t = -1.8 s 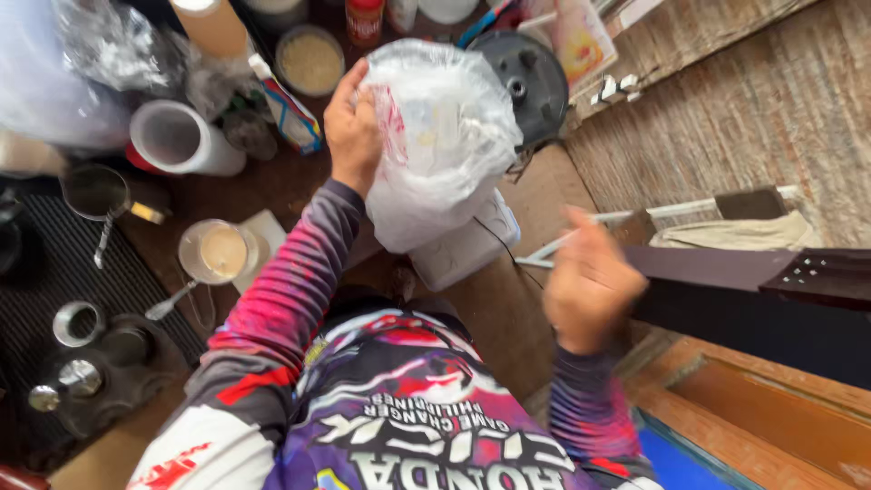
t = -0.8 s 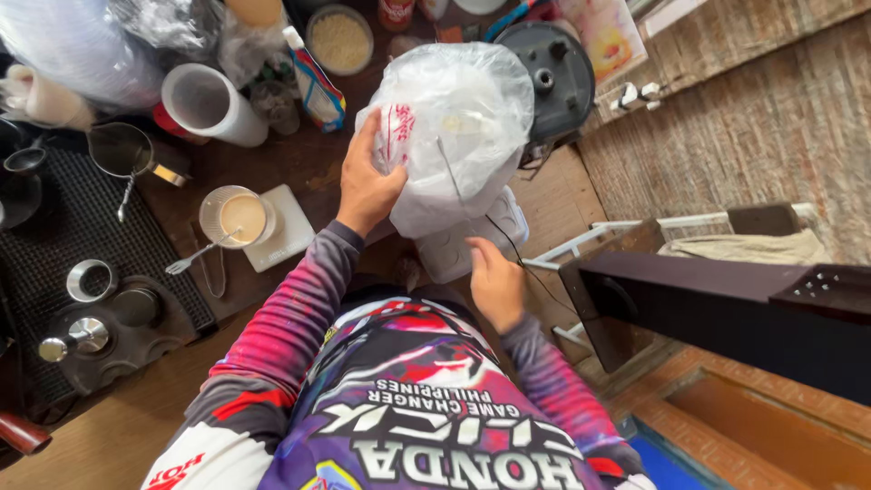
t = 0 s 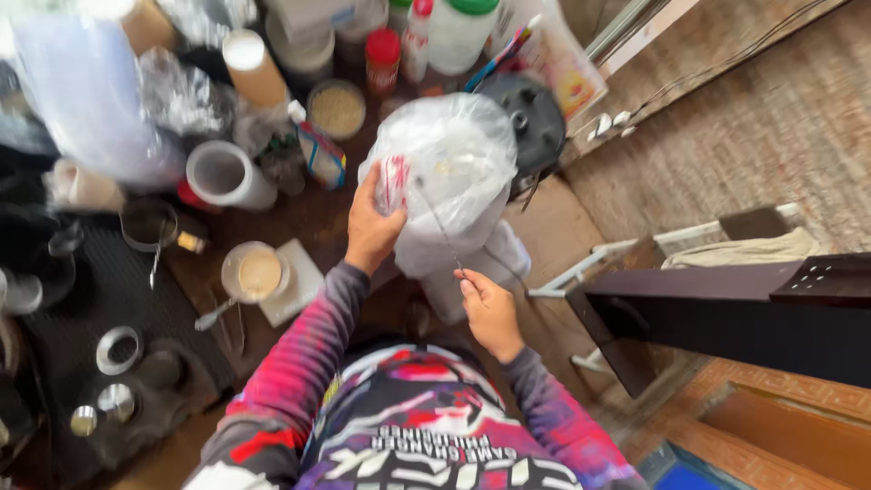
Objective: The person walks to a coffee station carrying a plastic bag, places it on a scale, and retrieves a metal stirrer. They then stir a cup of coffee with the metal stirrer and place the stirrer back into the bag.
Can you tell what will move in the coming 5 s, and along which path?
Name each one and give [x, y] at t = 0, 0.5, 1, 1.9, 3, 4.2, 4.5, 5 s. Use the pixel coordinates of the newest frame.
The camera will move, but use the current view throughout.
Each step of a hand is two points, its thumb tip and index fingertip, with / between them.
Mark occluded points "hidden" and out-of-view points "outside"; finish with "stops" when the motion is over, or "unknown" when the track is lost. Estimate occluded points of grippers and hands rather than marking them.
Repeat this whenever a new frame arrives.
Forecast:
white plastic bag of ice: [442, 177] [440, 187] [443, 193] [441, 190] [453, 192] [448, 190] [451, 188] [439, 195]
twisted metal bar spoon: [438, 225] hidden hidden [477, 208] [506, 236] [501, 251] [494, 262] [480, 282]
left hand: [402, 212]/[376, 167] [395, 211]/[379, 162] [397, 211]/[379, 166] [389, 197]/[369, 148] [419, 203]/[408, 140] [438, 242]/[425, 187] [435, 226]/[427, 179] [427, 232]/[415, 178]
right hand: [463, 280]/[456, 272] [502, 255]/[492, 249] [645, 317]/[630, 290] [501, 267]/[493, 261] [529, 265]/[529, 253] [527, 279]/[525, 266] [561, 304]/[557, 283] [497, 298]/[491, 299]

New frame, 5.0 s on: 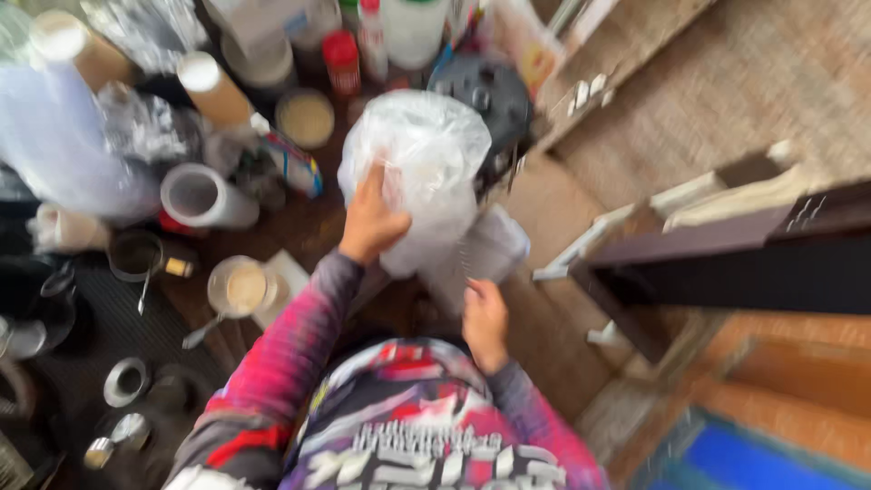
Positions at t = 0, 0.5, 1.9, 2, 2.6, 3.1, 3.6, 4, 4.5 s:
white plastic bag of ice: [418, 174] [434, 173] [435, 168] [432, 166] [423, 161] stops
twisted metal bar spoon: [465, 259] [554, 230] [460, 217] [475, 219] [472, 204] [389, 207] [88, 353] [100, 311] [150, 277]
left hand: [405, 213]/[387, 158] [410, 226]/[395, 173] [416, 221]/[398, 167] [419, 222]/[399, 167] [401, 216]/[381, 169] [323, 258]/[321, 240] [113, 393]/[133, 382] [92, 321]/[101, 323] [134, 289]/[140, 290]
right hand: [485, 273]/[479, 276] [576, 289]/[564, 283] [496, 238]/[488, 229] [516, 237]/[508, 231] [541, 236]/[530, 226] [428, 298]/[414, 278] [167, 417]/[153, 394] [210, 404]/[206, 391] [208, 360]/[216, 350]

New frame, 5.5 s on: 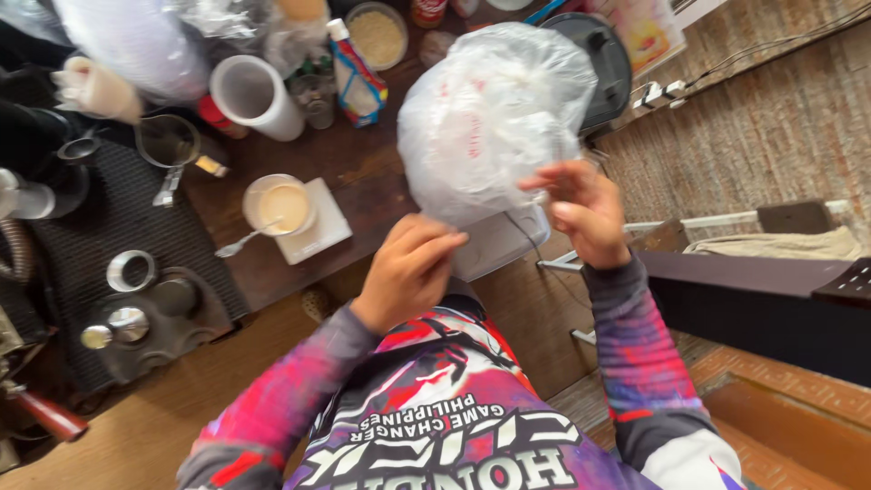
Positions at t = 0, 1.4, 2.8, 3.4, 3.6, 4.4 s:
twisted metal bar spoon: [248, 238] [248, 238] [248, 238] [226, 241] [220, 234] [223, 230]
metal ice tongs: hidden [518, 139] [308, 222] [345, 215] [396, 205] [510, 134]
left hand: [444, 258]/[455, 242] [442, 188]/[443, 168] [288, 252]/[229, 212] [219, 253]/[210, 246] [209, 240]/[198, 224] [380, 226]/[373, 204]
right hand: [558, 207]/[547, 177] [532, 154]/[535, 133] [303, 243]/[309, 218] [345, 240]/[347, 208] [392, 231]/[394, 199] [527, 145]/[530, 123]

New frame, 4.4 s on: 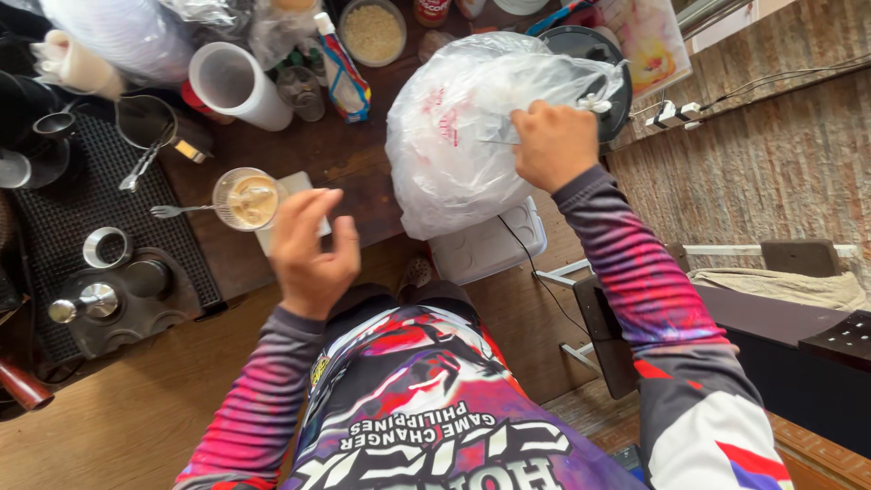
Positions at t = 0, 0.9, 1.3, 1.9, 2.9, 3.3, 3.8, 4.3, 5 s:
white plastic bag of ice: [483, 133] [491, 128] [464, 134] [412, 134] [486, 132] [486, 128] [483, 131] [476, 128] [478, 137]
metal ice tongs: [504, 133] [496, 114] [469, 147] [247, 200] [437, 146] [513, 125] [513, 132] [491, 157] [494, 174]
left hand: [344, 217]/[335, 194] [439, 152]/[429, 98] [394, 203]/[388, 161] [241, 267]/[242, 255] [455, 144]/[442, 120] [445, 147]/[429, 112] [436, 166]/[441, 117] [438, 200]/[437, 147] [443, 208]/[443, 155]
right hand: [516, 147]/[522, 125] [504, 127]/[503, 111] [489, 170]/[489, 142] [263, 206]/[262, 197] [503, 142]/[511, 118] [520, 140]/[523, 122] [518, 157]/[527, 130] [500, 167]/[500, 155] [500, 192]/[508, 167]

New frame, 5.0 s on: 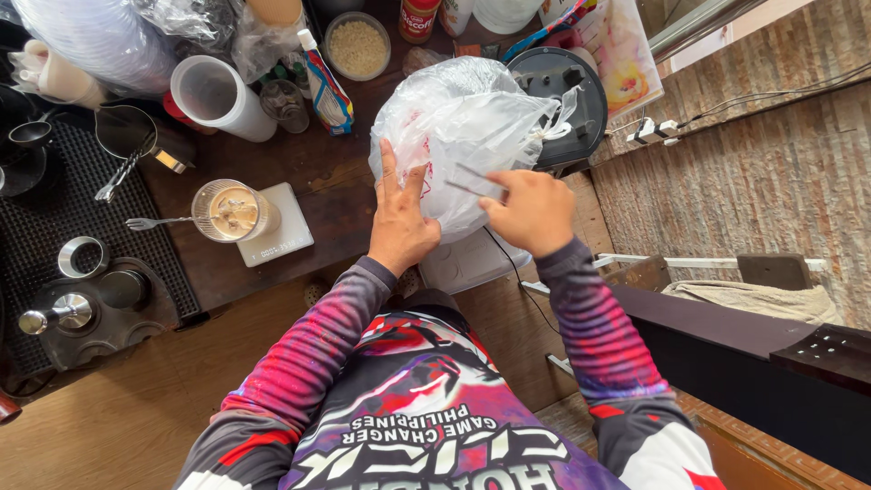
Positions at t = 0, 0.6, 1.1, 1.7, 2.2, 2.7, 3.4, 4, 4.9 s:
white plastic bag of ice: [460, 147] [462, 145] [456, 143] [465, 141] [465, 141] [465, 141] [465, 141] [465, 141] [492, 148]
twisted metal bar spoon: [124, 169] [124, 169] [124, 169] [124, 169] [124, 169] [135, 170] [76, 172] [504, 255] [539, 276]
metal ice tongs: [475, 184] [481, 184] [459, 179] [273, 211] [227, 208] [262, 245] [349, 247] [443, 248] [563, 249]
left hand: [426, 218]/[424, 166] [424, 220]/[424, 169] [423, 220]/[422, 167] [290, 280]/[289, 256] [219, 307]/[222, 291] [106, 179]/[134, 195] [38, 190]/[63, 211] [442, 268]/[445, 290] [459, 133]/[491, 93]
right hand: [481, 202]/[488, 177] [489, 195]/[497, 181] [472, 192]/[473, 180] [292, 226]/[285, 205] [235, 228]/[237, 199] [264, 269]/[269, 242] [323, 263]/[327, 273] [464, 249]/[448, 238] [557, 258]/[554, 250]

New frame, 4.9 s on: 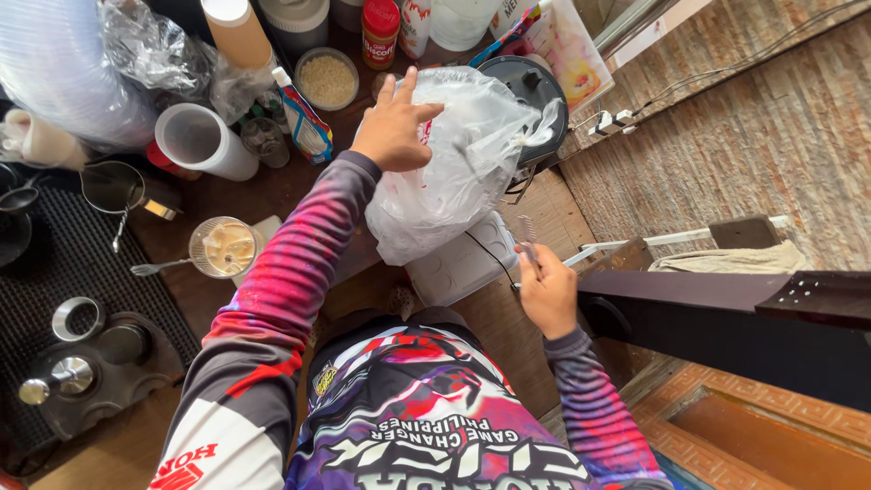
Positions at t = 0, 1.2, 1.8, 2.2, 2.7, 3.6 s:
white plastic bag of ice: [449, 161] [438, 157] [437, 157] [440, 153] [428, 160] [428, 160]
twisted metal bar spoon: [512, 272] [404, 229] [397, 138] [376, 138] [325, 150] [161, 218]
metal ice tongs: [528, 242] [434, 269] [462, 168] [457, 180] [443, 193] [297, 234]
left hand: [416, 151]/[439, 111] [408, 229]/[437, 230] [408, 182]/[391, 176] [399, 198]/[383, 178] [362, 222]/[339, 204] [202, 294]/[178, 282]
right hand: [524, 252]/[520, 245] [431, 275]/[429, 267] [473, 183]/[480, 162] [471, 194]/[468, 167] [459, 204]/[452, 185] [331, 261]/[327, 227]

